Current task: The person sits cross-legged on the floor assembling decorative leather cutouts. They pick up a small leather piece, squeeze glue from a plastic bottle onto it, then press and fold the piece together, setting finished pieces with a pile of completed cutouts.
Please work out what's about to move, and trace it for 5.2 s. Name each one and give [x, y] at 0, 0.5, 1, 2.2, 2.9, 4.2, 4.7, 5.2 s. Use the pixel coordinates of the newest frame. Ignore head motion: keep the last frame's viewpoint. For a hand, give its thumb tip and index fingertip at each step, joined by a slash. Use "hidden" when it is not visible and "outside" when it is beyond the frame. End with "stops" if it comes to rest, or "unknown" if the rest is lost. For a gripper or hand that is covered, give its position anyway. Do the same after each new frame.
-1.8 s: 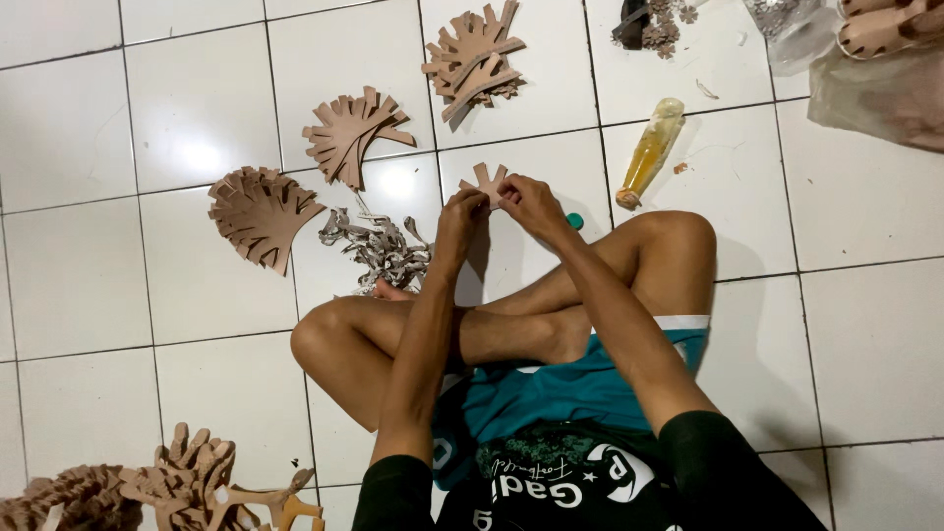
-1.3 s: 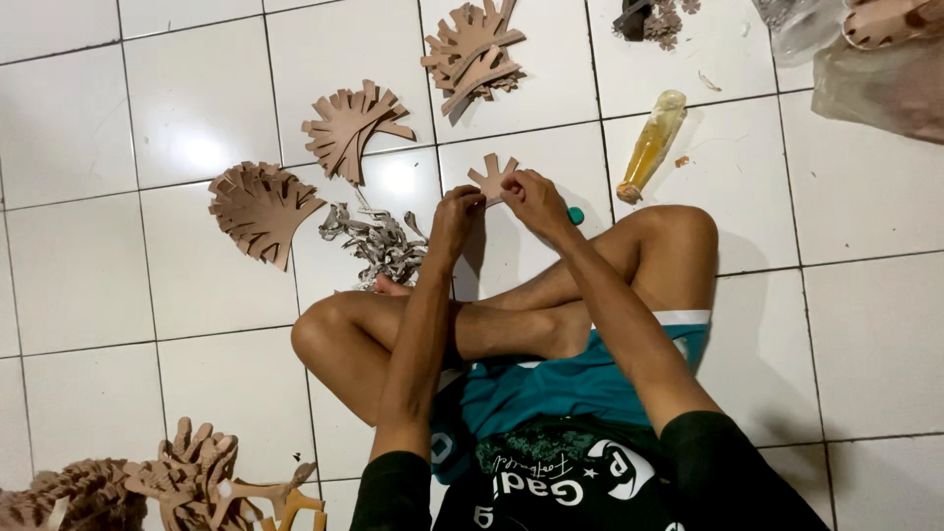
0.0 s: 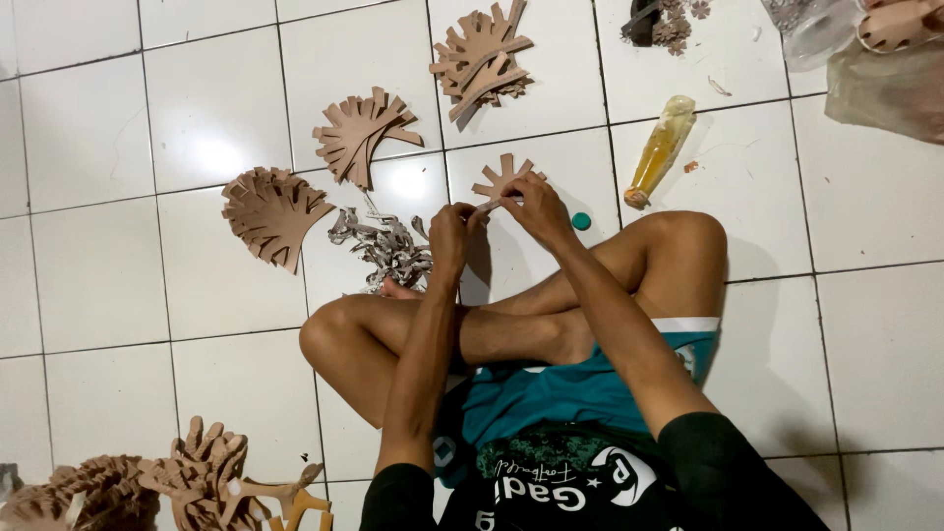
left hand: [482, 210]/[476, 211] [480, 210]/[471, 212] [480, 211]/[469, 212] [515, 223]/[519, 191] [512, 232]/[506, 193] stops
right hand: [501, 202]/[507, 197] [500, 202]/[507, 198] [494, 203]/[507, 197] [523, 199]/[532, 193] [531, 218]/[514, 185] [525, 229]/[511, 194] [524, 224]/[512, 193] [530, 186]/[552, 171]

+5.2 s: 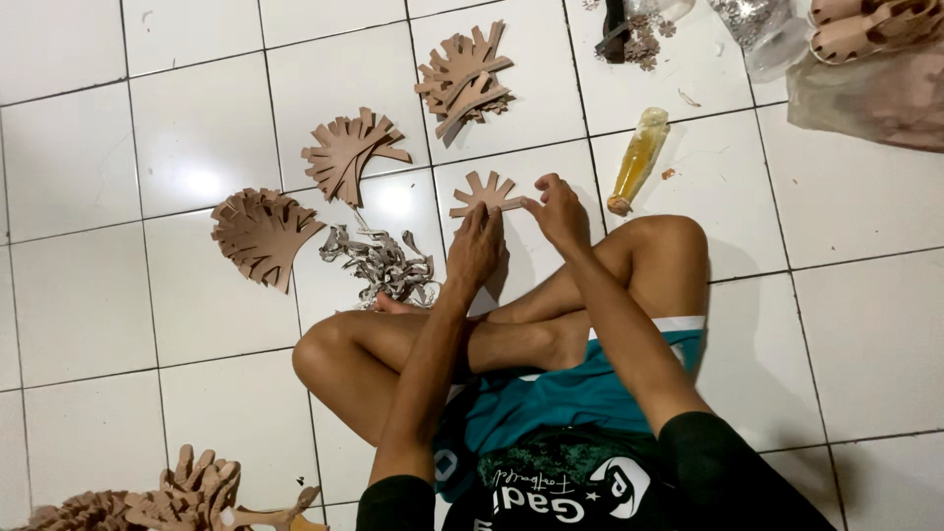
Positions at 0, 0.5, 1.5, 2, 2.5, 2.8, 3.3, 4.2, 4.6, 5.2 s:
tan fan-shaped leather cutout: [487, 198] [488, 198] [502, 215] [500, 227] [461, 63] stops
plastic bottle of yellow glue: [639, 159] [639, 159] [639, 159] [639, 159] [639, 159] [639, 159] [597, 146] [572, 176] [572, 179] [537, 203]
left hand: [502, 238]/[495, 204] [503, 238]/[493, 227] [453, 236]/[465, 232] [489, 244]/[482, 235] [491, 186]/[480, 175] [465, 250]/[459, 240] [392, 276]/[386, 274] [318, 232]/[312, 235] [316, 230]/[314, 232] [367, 233]/[366, 221]
right hand: [519, 195]/[538, 181] [510, 203]/[532, 173] [512, 240]/[531, 207] [515, 244]/[530, 219] [629, 188]/[626, 186] [692, 128]/[683, 150] [591, 148]/[590, 150] [563, 175]/[555, 175] [564, 178]/[558, 177] [538, 206]/[517, 200]

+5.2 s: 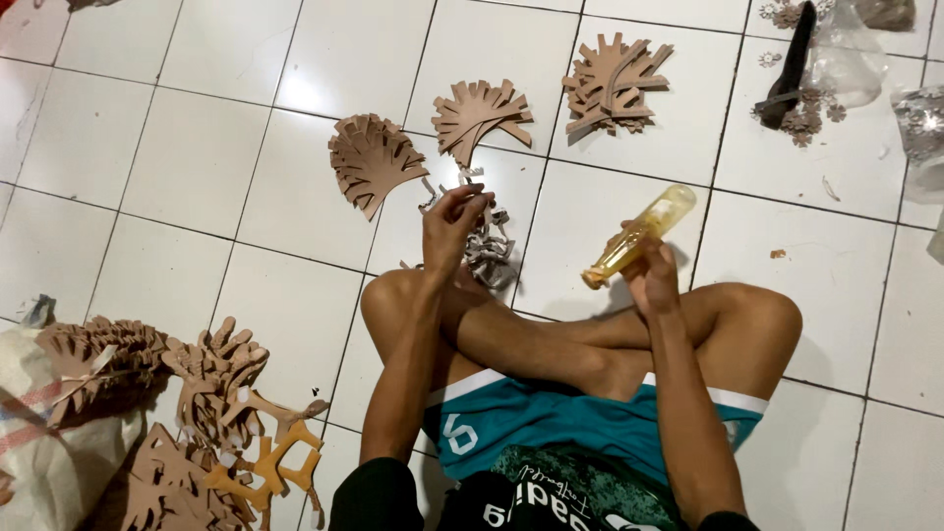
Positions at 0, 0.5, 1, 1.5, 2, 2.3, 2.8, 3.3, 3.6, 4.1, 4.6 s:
plastic bottle of yellow glue: [640, 236] [601, 251] [600, 279] [597, 290] [597, 320] [597, 320] [700, 260] [700, 239] [696, 248] [704, 256] [695, 275]
thin silver-grey leather strip: [472, 187] [561, 244] [557, 230] [530, 278] [559, 249] [562, 264] [560, 284] [584, 293] [591, 283] [581, 269] [574, 263]
left hand: [482, 200]/[483, 189] [551, 254]/[551, 234] [540, 223]/[542, 215] [543, 277]/[549, 270] [565, 252]/[576, 248] [555, 249]/[560, 238] [556, 270]/[551, 254] [579, 292]/[580, 275] [585, 288]/[585, 271] [572, 270]/[571, 256] [564, 259]/[564, 247]
right hand: [648, 238]/[626, 225] [606, 266]/[580, 232] [624, 277]/[583, 253] [618, 294]/[563, 279] [609, 334]/[570, 307] [612, 331]/[575, 304] [660, 265]/[676, 245] [650, 245]/[680, 225] [652, 254]/[684, 231] [666, 264]/[691, 239] [654, 273]/[667, 258]

